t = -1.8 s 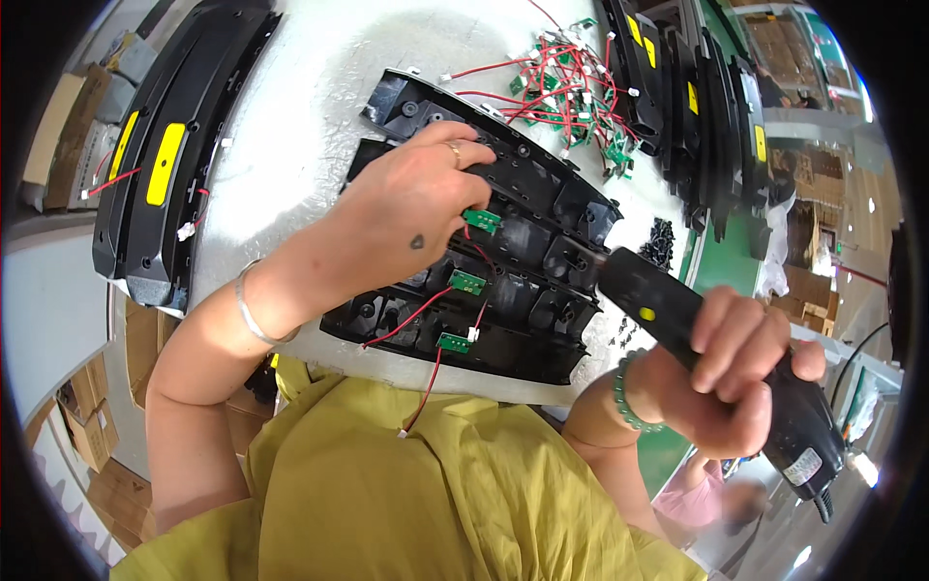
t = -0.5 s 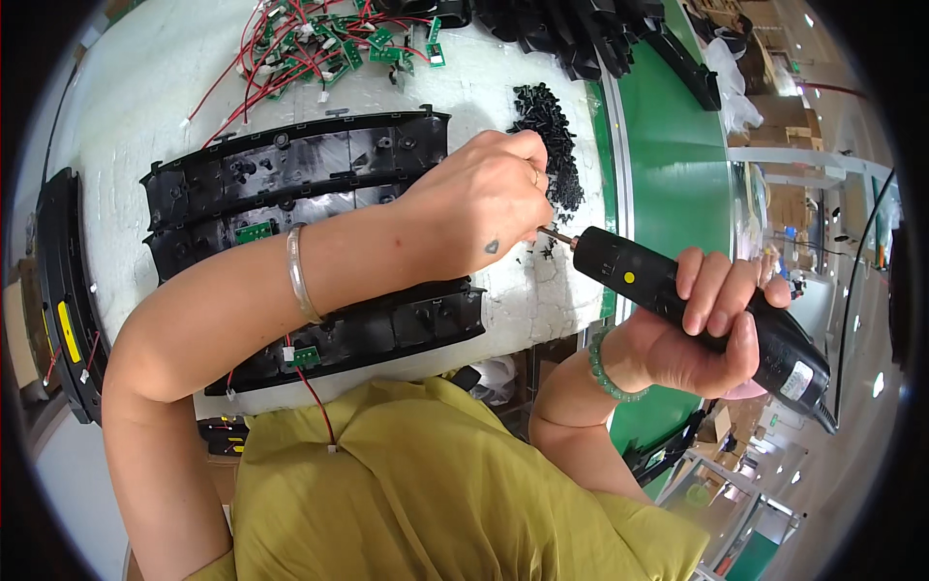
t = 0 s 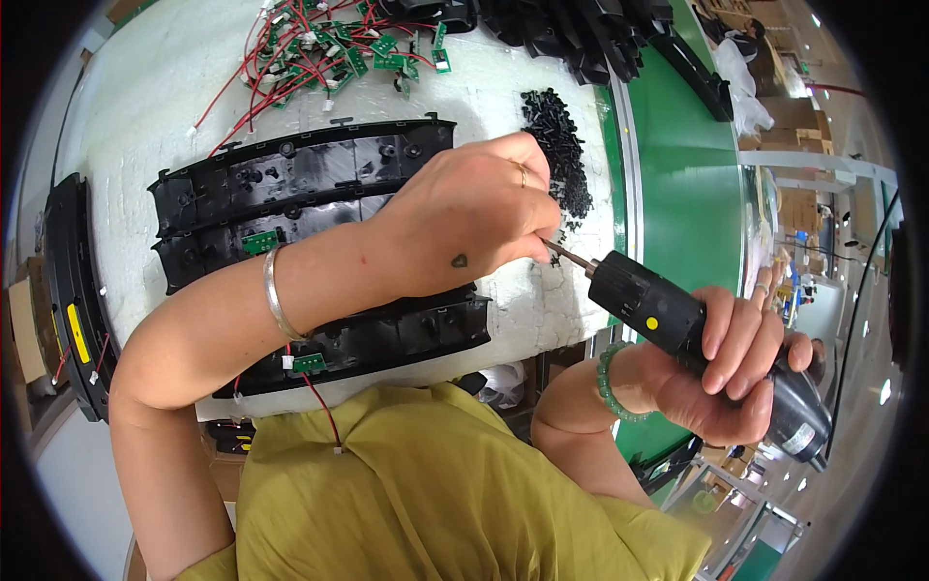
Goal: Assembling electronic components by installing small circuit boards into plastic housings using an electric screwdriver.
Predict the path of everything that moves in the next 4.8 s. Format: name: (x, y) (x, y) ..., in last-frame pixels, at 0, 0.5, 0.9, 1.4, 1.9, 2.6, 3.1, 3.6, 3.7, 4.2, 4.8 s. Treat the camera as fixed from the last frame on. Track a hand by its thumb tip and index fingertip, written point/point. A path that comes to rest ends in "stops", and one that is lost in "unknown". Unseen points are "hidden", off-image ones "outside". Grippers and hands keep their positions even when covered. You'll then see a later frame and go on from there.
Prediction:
black electric screwdriver: (704, 341) (687, 335) (694, 330) (696, 344) (675, 329) (255, 239) (236, 162) (171, 178) (155, 203) (525, 157) (656, 255)
left hand: (536, 262)/(536, 235) (495, 150)/(530, 108) (446, 44)/(452, 37) unknown
right hand: (765, 399)/(806, 357) (733, 364)/(781, 320) (745, 361)/(787, 323) (755, 371)/(803, 325) (755, 370)/(817, 305) (297, 222)/outside (255, 139)/outside (173, 175)/(161, 83) (154, 199)/(148, 105) (556, 127)/outside (664, 234)/(696, 191)

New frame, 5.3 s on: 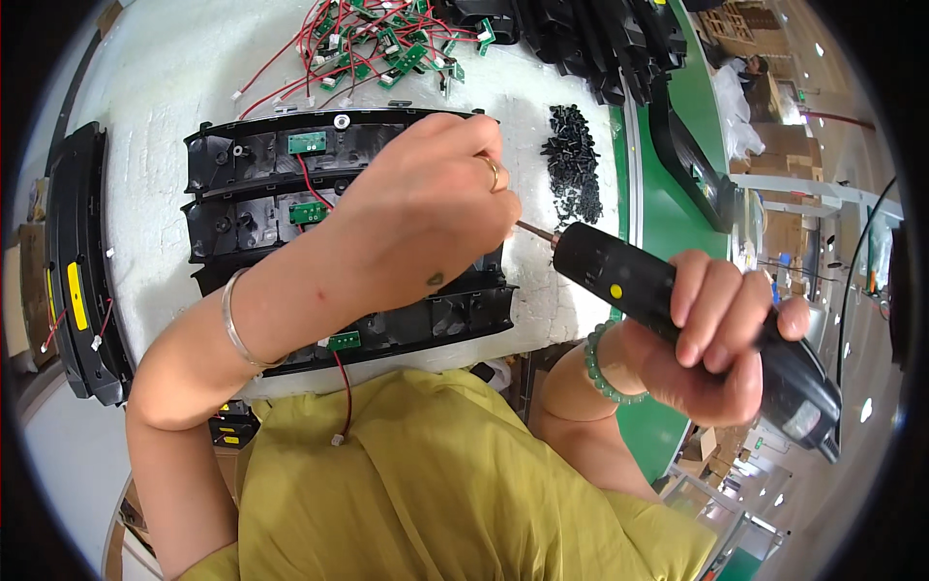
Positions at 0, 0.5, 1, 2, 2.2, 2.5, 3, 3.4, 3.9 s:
black electric screwdriver: (690, 320) (689, 350) (522, 321) (126, 142) (122, 129) (113, 130) (511, 96) (683, 281) (710, 324)
green circuit board with red wire: (306, 142) (306, 142) (316, 142) (330, 141) (330, 142) (328, 142) (321, 148) (309, 161) (309, 161)
left hand: (483, 229)/(498, 207) (481, 239)/(483, 219) (411, 197)/(417, 143) (306, 150)/(303, 133) (306, 150)/(301, 135) (304, 152)/(300, 136) (288, 157)/(293, 134) (274, 153)/(282, 116) (512, 253)/(515, 240)
right hand: (753, 368)/(809, 317) (772, 442)/(815, 402) (752, 394)/(821, 328) (321, 21)/outside (298, 18)/outside (273, 24)/outside (722, 182)/(733, 75) (693, 272)/(714, 242) (760, 376)/(793, 335)

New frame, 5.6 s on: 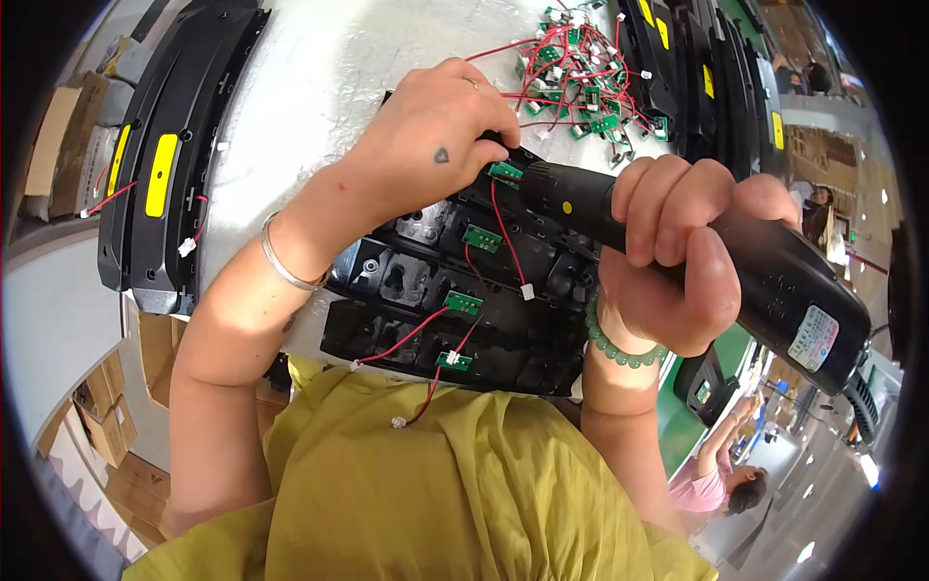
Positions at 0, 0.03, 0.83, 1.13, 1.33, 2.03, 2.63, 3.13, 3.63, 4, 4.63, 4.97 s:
black electric screwdriver: (697, 254) (692, 249) (646, 267) (774, 339) (712, 351) (694, 335) stops
black plastic housing: (511, 170) (511, 170) (511, 170) (511, 170) (511, 170) (511, 170) (511, 170) (550, 205) outside (259, 141) (269, 159) (269, 159)
black plastic housing: (464, 299) (464, 299) (464, 299) (464, 299) (464, 299) (464, 299) (464, 299) (464, 299) (464, 299) (460, 294) (488, 411) (507, 321)
black plastic housing: (453, 353) (453, 353) (453, 353) (453, 353) (459, 352) (497, 325) (522, 165) (558, 176) outside (270, 93) (256, 127) (256, 127)
left hand: (497, 148)/(504, 135) (497, 149)/(504, 135) (495, 155)/(507, 138) (476, 191)/(497, 171) (395, 375)/(427, 353) (451, 428)/(474, 162) (506, 126)/(530, 100) (516, 190)/(606, 140) outside (313, 101)/(295, 5) (408, 206)/(445, 153) (405, 103)/(448, 62)
right hand: (712, 256)/(767, 176) (710, 253)/(763, 174) (605, 239)/(687, 195) (801, 322)/(819, 275) (725, 325)/(732, 311) (724, 341)/(747, 328) (553, 226)/(596, 161) (577, 233)/(629, 166) (574, 295)/(599, 263) (506, 361)/(496, 332) (567, 411)/(575, 389) (575, 373)/(600, 343)

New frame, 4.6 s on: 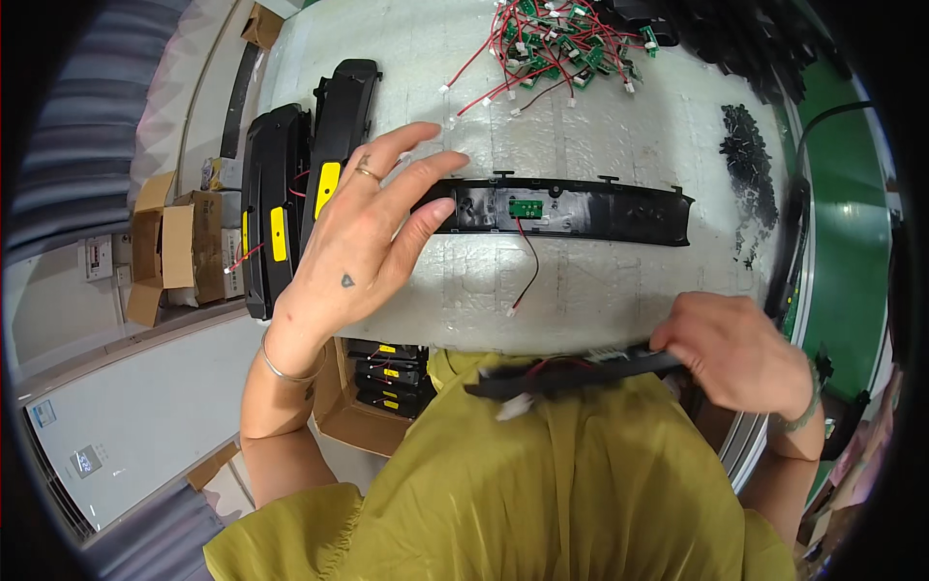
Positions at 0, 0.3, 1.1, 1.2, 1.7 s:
black plastic housing: (552, 209) (552, 209) (523, 238) (525, 220) (261, 237)
black plastic housing: (581, 373) (564, 272) (514, 209) (515, 192) (261, 213)
left hand: (435, 198)/(442, 150) (326, 141)/(352, 107) (553, 244)/(552, 174) (531, 240)/(522, 153) (269, 206)/(231, 202)
right hand: (664, 363)/(667, 335) (637, 306)/(662, 268) (608, 242)/(581, 160) (612, 216)/(594, 122) (359, 152)/(362, 96)

